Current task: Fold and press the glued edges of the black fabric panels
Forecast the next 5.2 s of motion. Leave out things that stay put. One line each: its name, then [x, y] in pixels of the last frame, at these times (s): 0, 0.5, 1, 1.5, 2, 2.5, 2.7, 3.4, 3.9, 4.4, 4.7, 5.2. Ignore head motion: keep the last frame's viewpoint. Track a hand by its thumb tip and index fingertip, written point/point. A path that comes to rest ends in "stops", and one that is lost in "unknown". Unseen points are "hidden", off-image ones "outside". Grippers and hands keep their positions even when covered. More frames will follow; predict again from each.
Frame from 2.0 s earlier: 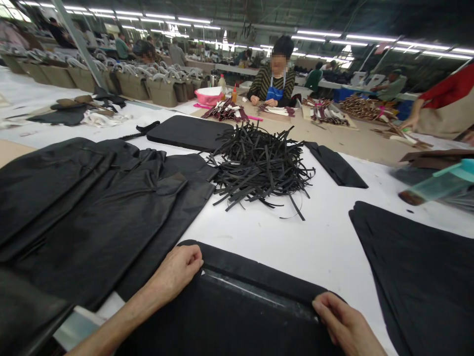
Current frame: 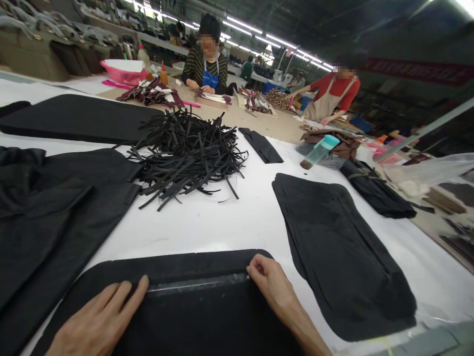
black fabric panel with slit: [189, 318] [193, 313] [191, 320] [186, 322] [189, 324] [188, 322] [185, 321] [182, 327] [175, 330] [187, 338] [179, 344] [198, 335]
right hand: [252, 268]/[255, 278] [254, 269]/[253, 276] [252, 267]/[255, 276] [252, 267]/[256, 275] [219, 285]/[204, 273] [217, 291]/[201, 276] [238, 291]/[218, 275] [261, 289]/[238, 273] [214, 265]/[207, 255] [227, 248]/[219, 252] [230, 257]/[223, 264] [236, 238]/[231, 244]

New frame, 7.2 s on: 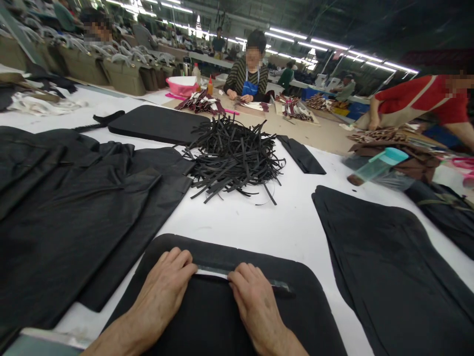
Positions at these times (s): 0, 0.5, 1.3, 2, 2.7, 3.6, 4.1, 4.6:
black fabric panel with slit: [218, 309] [223, 310] [225, 310] [228, 308] [224, 302] [223, 309] [221, 308] [220, 306]
left hand: [186, 270]/[195, 279] [210, 277]/[215, 286] [213, 296]/[221, 278] [222, 297]/[248, 281] [248, 304]/[262, 287] [211, 302]/[223, 294] [175, 270]/[185, 275] [173, 281]/[181, 285]
right hand: [234, 282]/[228, 288] [232, 282]/[228, 287] [238, 293]/[232, 284] [285, 302]/[272, 292] [293, 306]/[279, 287] unknown

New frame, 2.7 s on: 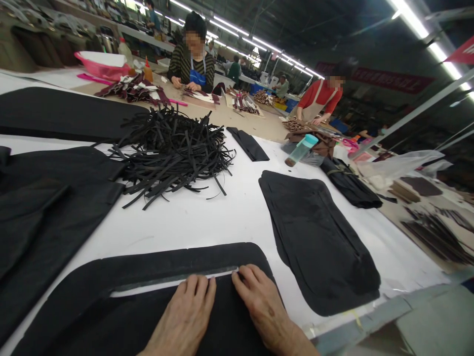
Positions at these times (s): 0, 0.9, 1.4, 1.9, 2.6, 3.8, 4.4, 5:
black fabric panel with slit: [170, 314] [164, 326] [162, 325] [163, 322] [161, 325] [172, 315] [145, 328] [165, 314]
left hand: [198, 304]/[213, 280] [148, 324]/[165, 308] [91, 308]/[113, 306] [92, 322]/[107, 321] [71, 322]/[106, 305] unknown

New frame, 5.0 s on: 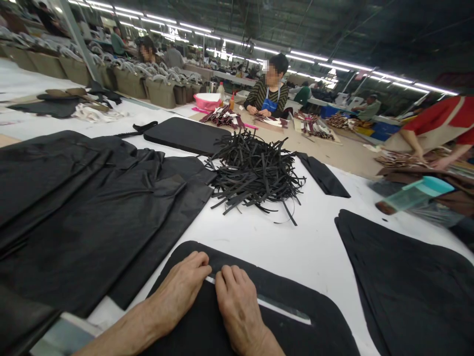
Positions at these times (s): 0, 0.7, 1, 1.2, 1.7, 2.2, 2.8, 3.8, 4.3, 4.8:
left hand: [203, 272]/[210, 284] [206, 269]/[212, 278] [207, 269]/[211, 279] [208, 266]/[211, 277] [207, 264]/[210, 273] [209, 283]/[224, 279] [186, 277]/[208, 272] [205, 292]/[232, 283] [208, 294]/[230, 284] [225, 297]/[250, 285]
right hand: [224, 286]/[216, 284] [230, 284]/[225, 286] [238, 282]/[232, 289] [240, 280]/[234, 286] [242, 277]/[236, 280] [244, 276]/[238, 278] [244, 276]/[240, 280] [280, 299]/[278, 305] [284, 293]/[279, 300] [286, 289]/[280, 294]

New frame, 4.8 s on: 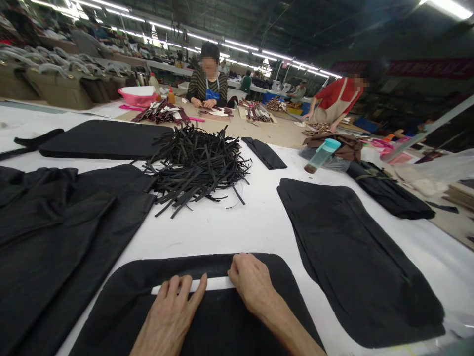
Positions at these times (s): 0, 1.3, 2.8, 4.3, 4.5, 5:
black fabric panel with slit: [204, 316] [208, 304] [204, 305] [196, 316] stops
left hand: [179, 302]/[205, 277] [208, 298]/[226, 279] [231, 280]/[255, 272] [166, 346]/[180, 303] [167, 344]/[173, 305] [166, 343]/[168, 311]
right hand: [237, 265]/[234, 272] [256, 271]/[256, 275] [264, 273]/[260, 274] [232, 272]/[231, 280] [177, 281]/[175, 289] [158, 283]/[158, 283]

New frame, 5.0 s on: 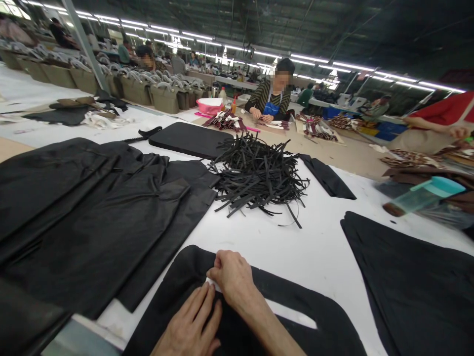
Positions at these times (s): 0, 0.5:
black fabric panel with slit: [244, 324] [246, 335]

